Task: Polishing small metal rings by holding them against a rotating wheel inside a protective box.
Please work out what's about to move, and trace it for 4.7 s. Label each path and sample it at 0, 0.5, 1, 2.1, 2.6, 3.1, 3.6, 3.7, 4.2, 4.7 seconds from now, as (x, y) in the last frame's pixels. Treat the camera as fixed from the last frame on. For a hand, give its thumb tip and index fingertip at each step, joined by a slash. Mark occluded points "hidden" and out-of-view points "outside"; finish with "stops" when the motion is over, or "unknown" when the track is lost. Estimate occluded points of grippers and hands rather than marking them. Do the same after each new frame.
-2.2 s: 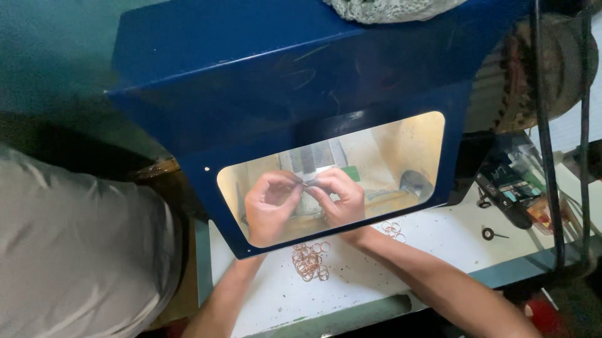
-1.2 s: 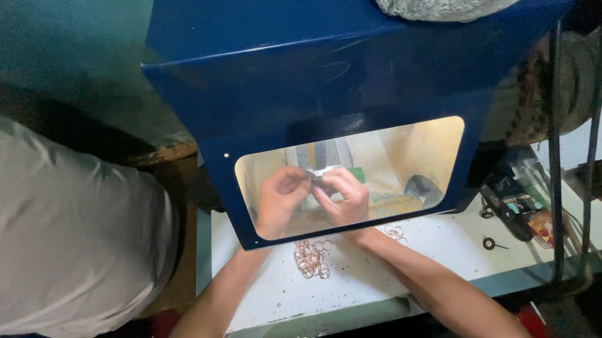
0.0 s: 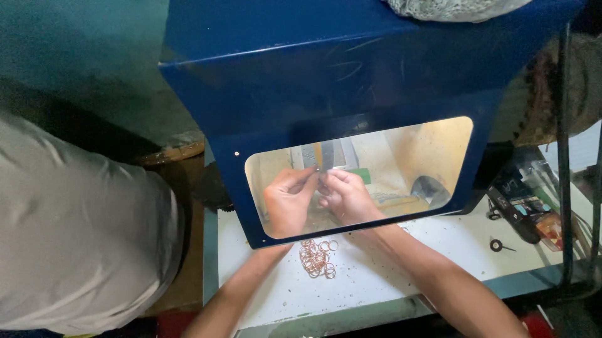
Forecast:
small metal ring: (319, 171) (319, 172) (322, 180) (317, 172) (324, 182) (321, 184) (321, 177) (321, 177) (320, 175) (326, 178)
left hand: (319, 176)/(316, 166) (316, 176)/(314, 165) (322, 187)/(320, 182) (316, 174)/(312, 167) (321, 188)/(318, 181) (316, 183)/(315, 177) (319, 176)/(308, 172) (318, 176)/(308, 173) (318, 175)/(307, 175) (317, 181)/(309, 174)
right hand: (319, 176)/(318, 177) (318, 175)/(319, 178) (317, 182)/(318, 182) (317, 174)/(315, 176) (321, 186)/(320, 183) (318, 190)/(321, 189) (322, 181)/(323, 179) (321, 178)/(323, 178) (320, 176)/(321, 176) (331, 178)/(331, 175)

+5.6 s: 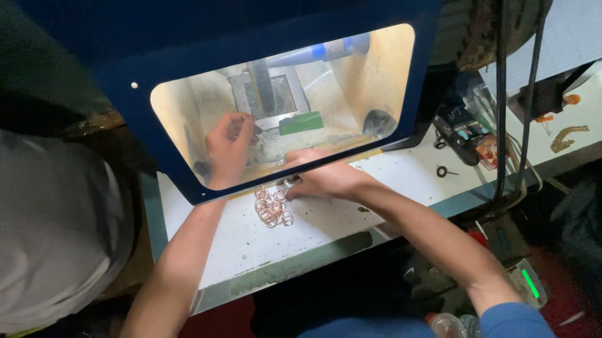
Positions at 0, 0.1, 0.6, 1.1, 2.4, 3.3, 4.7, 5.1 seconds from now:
small metal ring: (282, 195) (280, 195) (267, 124) (268, 121) (265, 122) (268, 126) stops
left hand: (250, 119)/(250, 120) (251, 119)/(251, 120) (265, 126)/(259, 118) (266, 123)/(260, 119) (262, 115)/(254, 113) (276, 129)/(269, 115) (268, 131)/(251, 108) (271, 129)/(257, 114)
right hand: (289, 194)/(288, 183) (289, 196)/(289, 188) (269, 128)/(274, 123) (266, 120)/(268, 113) (264, 125)/(261, 110) (270, 134)/(264, 124) (266, 132)/(261, 122) (272, 134)/(266, 126)

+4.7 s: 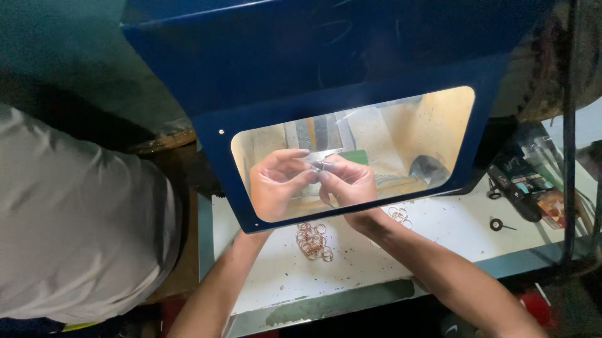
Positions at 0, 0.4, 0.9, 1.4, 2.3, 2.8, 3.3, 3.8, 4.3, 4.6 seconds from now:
small metal ring: (317, 169) (319, 169) (320, 168) (318, 158) (315, 166) (319, 160) (313, 158) (317, 164) (316, 159) (311, 158)
left hand: (319, 172)/(306, 149) (323, 171)/(311, 155) (319, 166)/(315, 160) (313, 154)/(310, 151) (318, 167)/(311, 153) (318, 160)/(312, 153) (311, 157)/(301, 147) (318, 163)/(310, 156) (314, 156)/(301, 144) (310, 159)/(296, 142)
right hand: (317, 172)/(313, 162) (322, 175)/(318, 166) (326, 171)/(321, 168) (322, 156)/(317, 156) (317, 169)/(314, 159) (325, 161)/(319, 157) (311, 159)/(308, 155) (322, 164)/(317, 160) (318, 157)/(315, 156) (313, 158)/(310, 157)

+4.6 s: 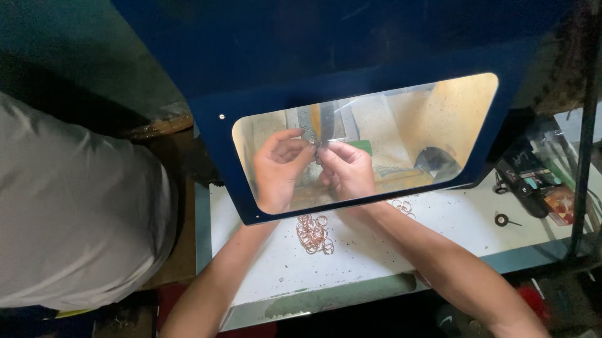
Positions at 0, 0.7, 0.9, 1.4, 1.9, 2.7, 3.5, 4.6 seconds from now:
left hand: (315, 148)/(301, 130) (322, 159)/(314, 148) (319, 150)/(310, 140) (319, 150)/(313, 138) (318, 156)/(320, 146) (319, 144)/(320, 142) (317, 143)/(315, 140) (318, 145)/(308, 133)
right hand: (318, 147)/(315, 146) (326, 157)/(323, 150) (325, 151)/(321, 148) (319, 153)/(316, 147) (318, 157)/(322, 156) (325, 149)/(320, 151) (322, 148)/(331, 156) (320, 147)/(319, 145)

